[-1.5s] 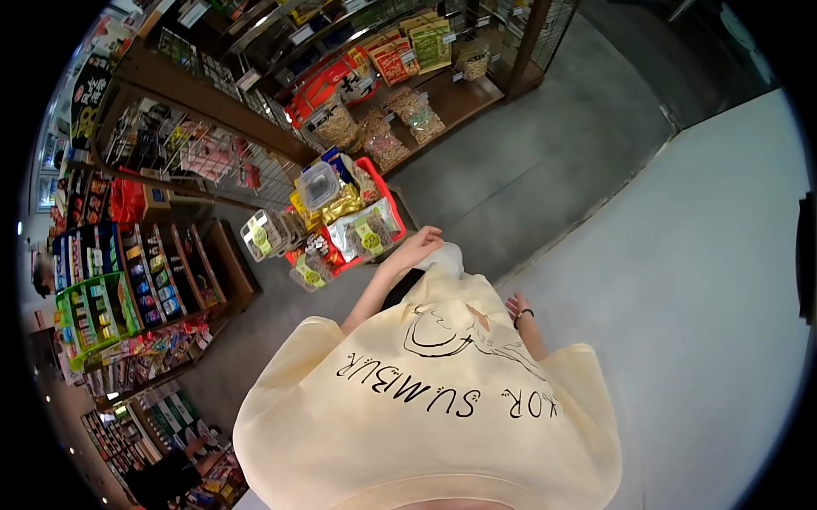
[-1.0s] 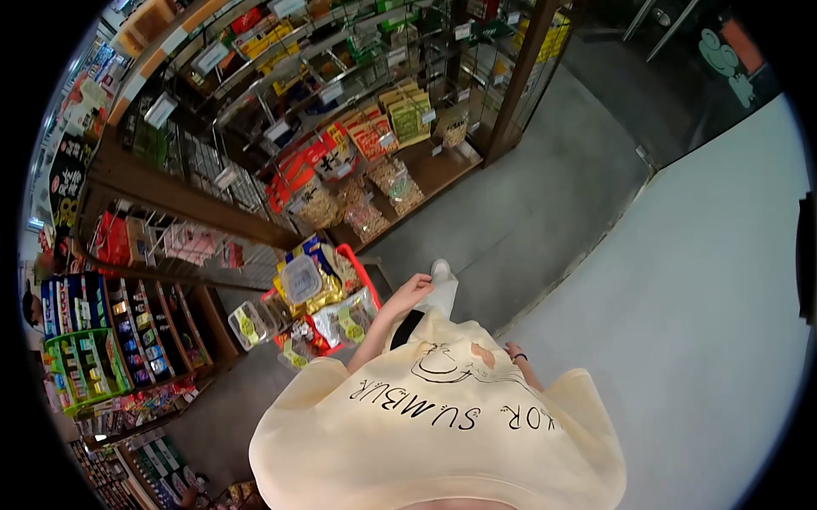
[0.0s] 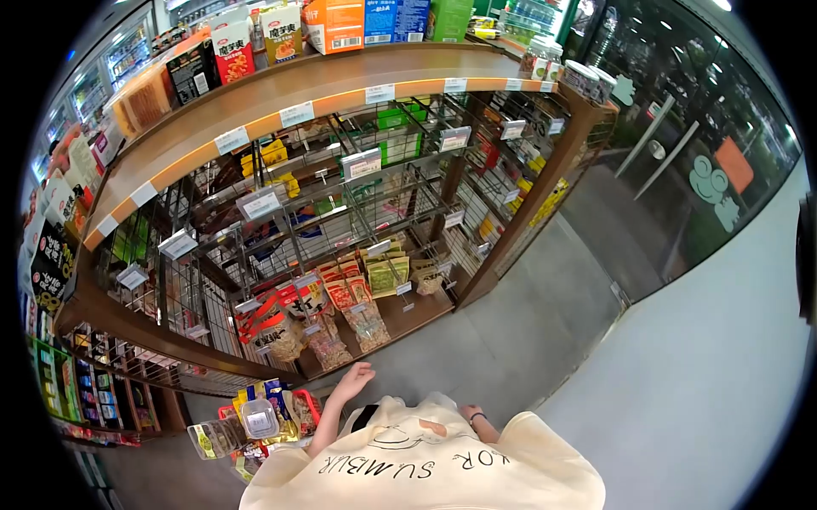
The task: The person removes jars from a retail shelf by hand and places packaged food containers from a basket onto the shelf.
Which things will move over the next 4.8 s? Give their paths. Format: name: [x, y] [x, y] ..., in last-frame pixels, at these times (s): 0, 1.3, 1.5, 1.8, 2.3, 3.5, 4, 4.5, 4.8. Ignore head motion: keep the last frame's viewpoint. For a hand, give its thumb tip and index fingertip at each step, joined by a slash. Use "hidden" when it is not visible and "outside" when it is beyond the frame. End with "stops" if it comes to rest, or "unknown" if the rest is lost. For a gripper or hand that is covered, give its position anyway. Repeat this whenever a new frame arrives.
small clear jar with silver lid: [537, 61] [537, 61] [537, 61] [536, 60] [529, 47] [413, 422] [392, 473] [324, 450] [272, 431]
left hand: [373, 373]/[369, 365] [561, 124]/[553, 105] [542, 80]/[530, 58] [547, 75]/[503, 47] [542, 65]/[512, 43] [436, 425]/[403, 429] [407, 480]/[379, 480] [338, 457]/[312, 453] [283, 435]/[261, 431]
right hand: [459, 406]/[464, 407] [570, 177]/[570, 171] [586, 100]/[586, 93] [547, 48]/[542, 33] [535, 44]/[529, 29] [435, 432]/[407, 421] [401, 483]/[380, 476] [331, 458]/[310, 447] [275, 435]/[259, 426]

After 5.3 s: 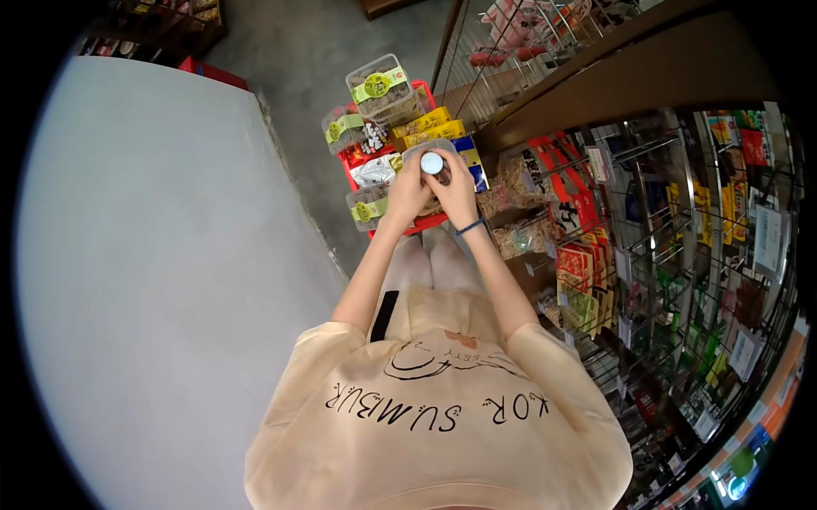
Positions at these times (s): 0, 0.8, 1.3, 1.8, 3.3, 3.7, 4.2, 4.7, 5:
small clear jar with silver lid: hidden hidden hidden hidden outside outside outside [454, 429] [423, 367]
left hand: [430, 176]/[427, 147] [423, 200]/[403, 154] [390, 298]/[394, 268] [450, 324]/[460, 299] outside/[680, 504] outside outside [451, 433]/[450, 417] [414, 374]/[419, 352]
right hand: [428, 174]/[436, 152] [433, 199]/[457, 173] [449, 311]/[462, 303] [488, 364]/[503, 357] outside outside outside [448, 438]/[464, 427] [415, 376]/[431, 360]

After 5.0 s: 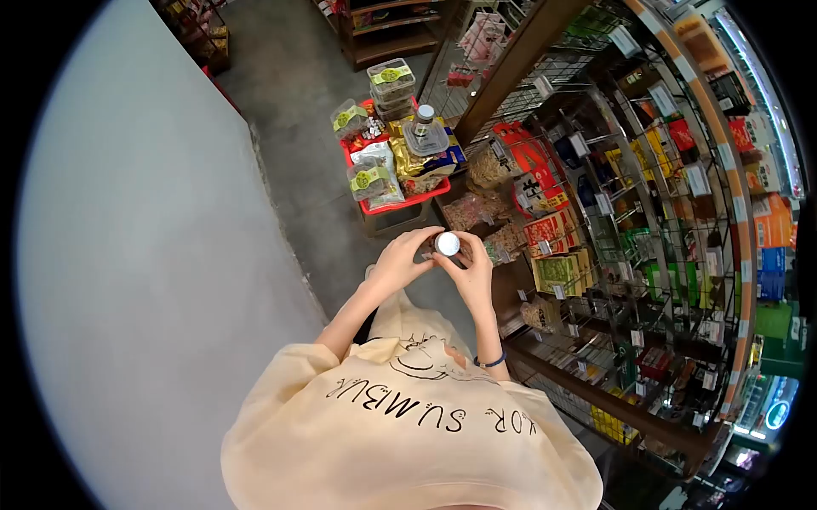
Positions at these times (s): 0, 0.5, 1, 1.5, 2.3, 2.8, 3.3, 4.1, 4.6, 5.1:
small clear jar with silver lid: [444, 245] [429, 197] [436, 146] [435, 137] stops
left hand: [433, 264]/[439, 229] [424, 215]/[417, 185] [437, 161]/[421, 145] [437, 148]/[419, 137] [439, 153]/[413, 139] [390, 180]/[372, 171] [340, 191]/[339, 183] [315, 235]/[312, 231] [385, 270]/[383, 267] [426, 288]/[425, 290]
right hand: [437, 254]/[452, 233] [421, 200]/[438, 187] [428, 148]/[444, 134] [431, 139]/[443, 125] [434, 148]/[447, 130] [434, 175]/[449, 157] [375, 221]/[390, 215] [403, 335]/[403, 337] [418, 377]/[421, 383] [405, 391]/[397, 392]

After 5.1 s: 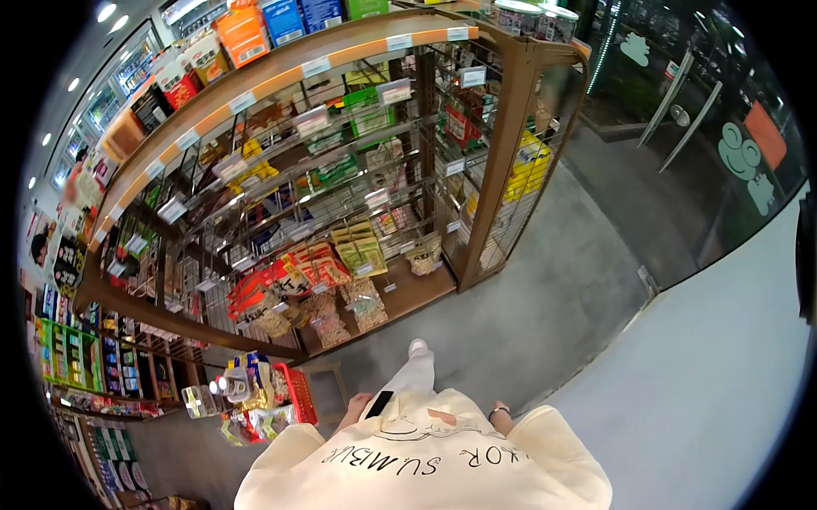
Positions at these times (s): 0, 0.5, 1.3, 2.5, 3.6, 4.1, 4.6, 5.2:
left hand: [367, 395]/[371, 393] [376, 344]/[378, 346] [406, 414]/[406, 417] [409, 460]/[409, 461] [365, 499]/[369, 498] [292, 485]/[293, 484] [255, 451]/[256, 447] [268, 439]/[266, 428]
right hand: [491, 401]/[494, 407] [498, 341]/[499, 348] [489, 305]/[492, 309] [490, 366]/[494, 364] [364, 404]/[366, 400] [336, 406]/[341, 406] [327, 416]/[331, 416] [287, 436]/[300, 420]

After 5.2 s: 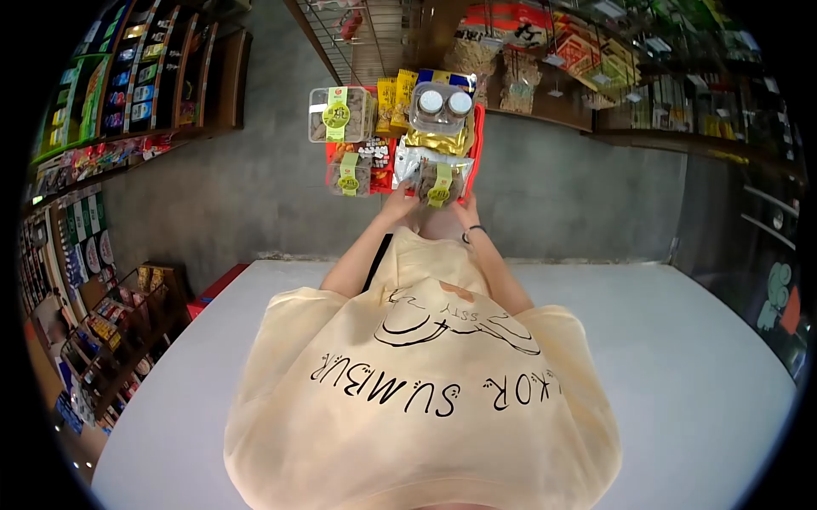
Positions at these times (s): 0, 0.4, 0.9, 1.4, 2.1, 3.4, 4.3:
small clear jar with silver lid: [430, 105] [430, 105] [430, 105] [430, 105] [428, 101] [433, 208] [625, 250]
left hand: [419, 196]/[409, 178] [426, 197]/[412, 172] [428, 196]/[413, 176] [421, 188]/[407, 170] [432, 123]/[418, 84] [419, 227]/[416, 196] [620, 264]/[629, 239]
right hand: [450, 199]/[468, 183] [443, 200]/[462, 182] [439, 201]/[456, 181] [457, 189]/[468, 181] [429, 112]/[432, 82] [425, 227]/[441, 194] [632, 263]/[639, 245]

